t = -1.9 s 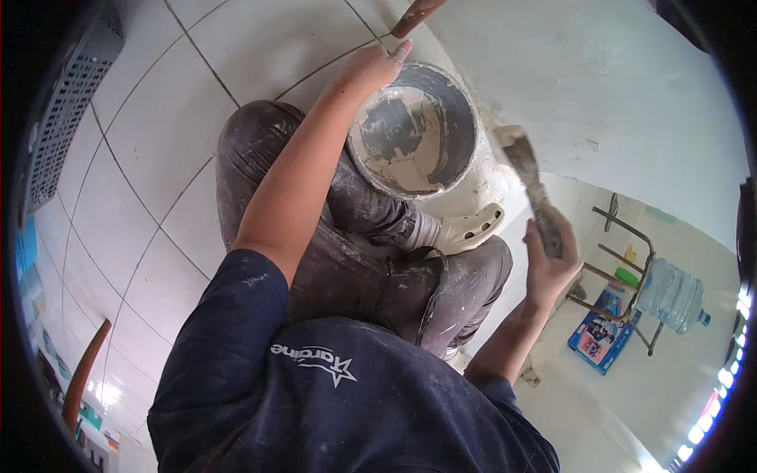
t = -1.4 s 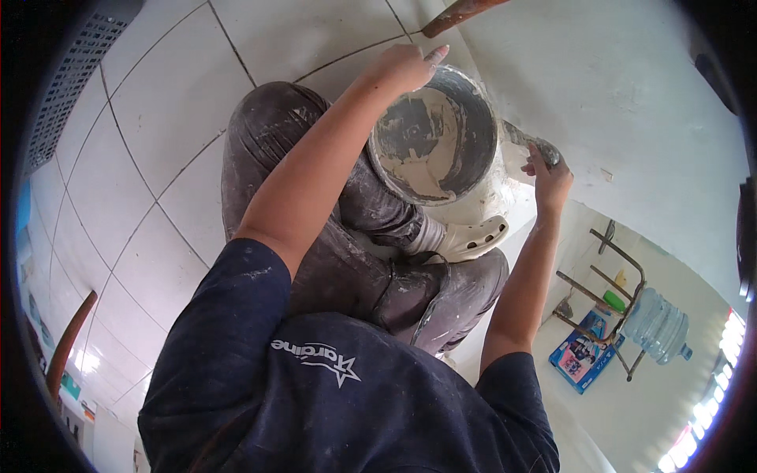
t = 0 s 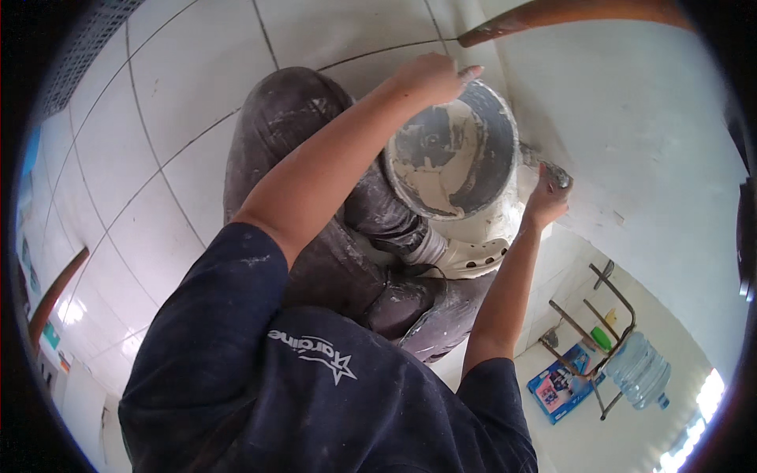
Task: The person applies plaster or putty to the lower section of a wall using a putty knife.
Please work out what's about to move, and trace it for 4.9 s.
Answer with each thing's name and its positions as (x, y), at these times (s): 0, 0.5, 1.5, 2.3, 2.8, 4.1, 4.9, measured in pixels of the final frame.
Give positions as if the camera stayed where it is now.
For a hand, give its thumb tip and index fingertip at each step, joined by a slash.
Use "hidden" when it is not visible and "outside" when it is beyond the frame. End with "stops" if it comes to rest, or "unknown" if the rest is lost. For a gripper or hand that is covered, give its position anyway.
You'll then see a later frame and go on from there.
metal putty knife: (543, 164) (578, 197) (560, 191) (545, 194) (577, 233) (537, 194) (540, 202)
right hand: (540, 167)/(552, 172) (578, 200)/(589, 211) (563, 196)/(575, 204) (547, 193)/(558, 200) (581, 240)/(590, 250) (534, 193)/(544, 198) (538, 204)/(548, 209)

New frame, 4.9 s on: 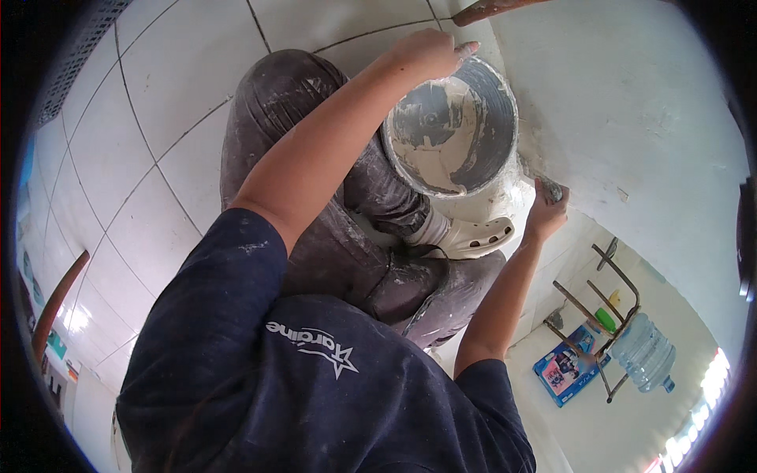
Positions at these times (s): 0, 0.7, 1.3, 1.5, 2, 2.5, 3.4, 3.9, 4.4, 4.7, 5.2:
metal putty knife: (542, 180) (546, 182) (571, 214) (549, 198) (552, 205) (554, 216) (537, 247) (523, 232) (513, 172) (506, 177) (513, 173)
gray plaster bucket: (451, 127) (450, 126) (449, 125) (452, 125) (450, 126) (450, 125) (449, 122) (439, 110) (430, 111) (426, 111) (420, 105)
left hand: (476, 48)/(437, 62) (476, 50)/(437, 65) (477, 46)/(435, 65) (478, 47)/(438, 63) (478, 49)/(438, 64) (480, 44)/(438, 63) (475, 32)/(441, 48) (455, 14)/(425, 26) (450, 20)/(415, 27) (448, 19)/(416, 24) (445, 14)/(413, 22)
right hand: (540, 181)/(550, 187) (548, 184)/(559, 189) (574, 220)/(586, 231) (550, 201)/(563, 209) (554, 210)/(562, 219) (571, 237)/(576, 241) (545, 274)/(546, 282) (523, 262)/(531, 251) (509, 186)/(519, 186) (503, 191)/(511, 193) (508, 184)/(514, 197)

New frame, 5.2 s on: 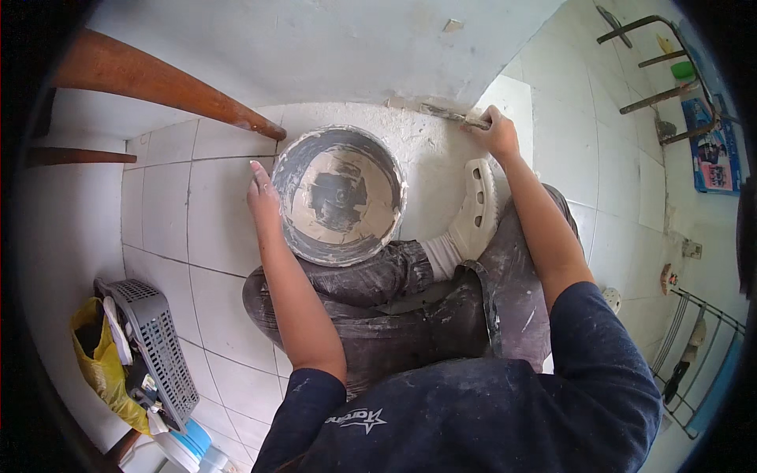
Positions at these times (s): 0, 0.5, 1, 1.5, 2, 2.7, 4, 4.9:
metal putty knife: (455, 116) (462, 118) (500, 128) (446, 115) (491, 128) (492, 123) (479, 87) (478, 118)
gray plaster bucket: (338, 195) (335, 194) (335, 193) (335, 194) (333, 195) (330, 195) (269, 190) (274, 182)
left hand: (254, 163)/(267, 175) (250, 162)/(263, 173) (249, 163)/(263, 172) (251, 162)/(262, 173) (247, 165)/(264, 175) (246, 165)/(261, 173) (215, 228)/(222, 227) (223, 217)/(229, 217)
right hand: (464, 128)/(485, 124) (470, 127)/(490, 125) (510, 145)/(529, 143) (457, 127)/(475, 121) (499, 141)/(517, 139) (502, 135)/(520, 132) (485, 96)/(488, 86) (485, 128)/(485, 117)

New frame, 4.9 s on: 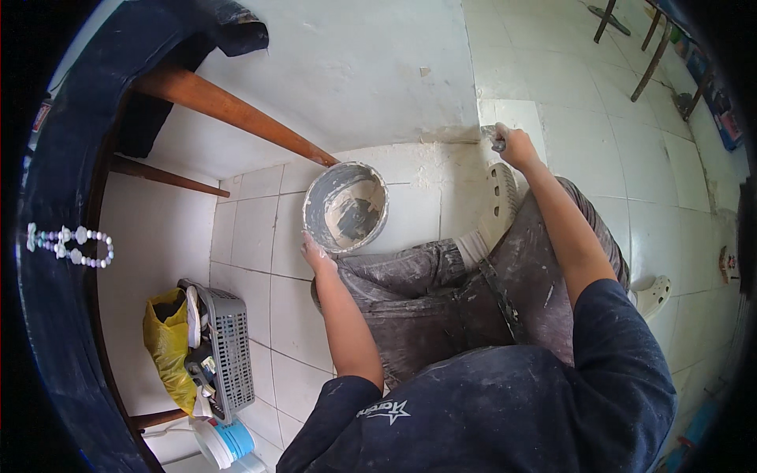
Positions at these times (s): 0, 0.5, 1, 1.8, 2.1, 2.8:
metal putty knife: (494, 137) (502, 141) (515, 138) (493, 111) (488, 119) hidden
right hand: (502, 144)/(500, 135) (501, 150)/(506, 140) (513, 153)/(517, 145) (493, 120)/(495, 120) (489, 128)/(493, 128) (475, 158)/(476, 160)

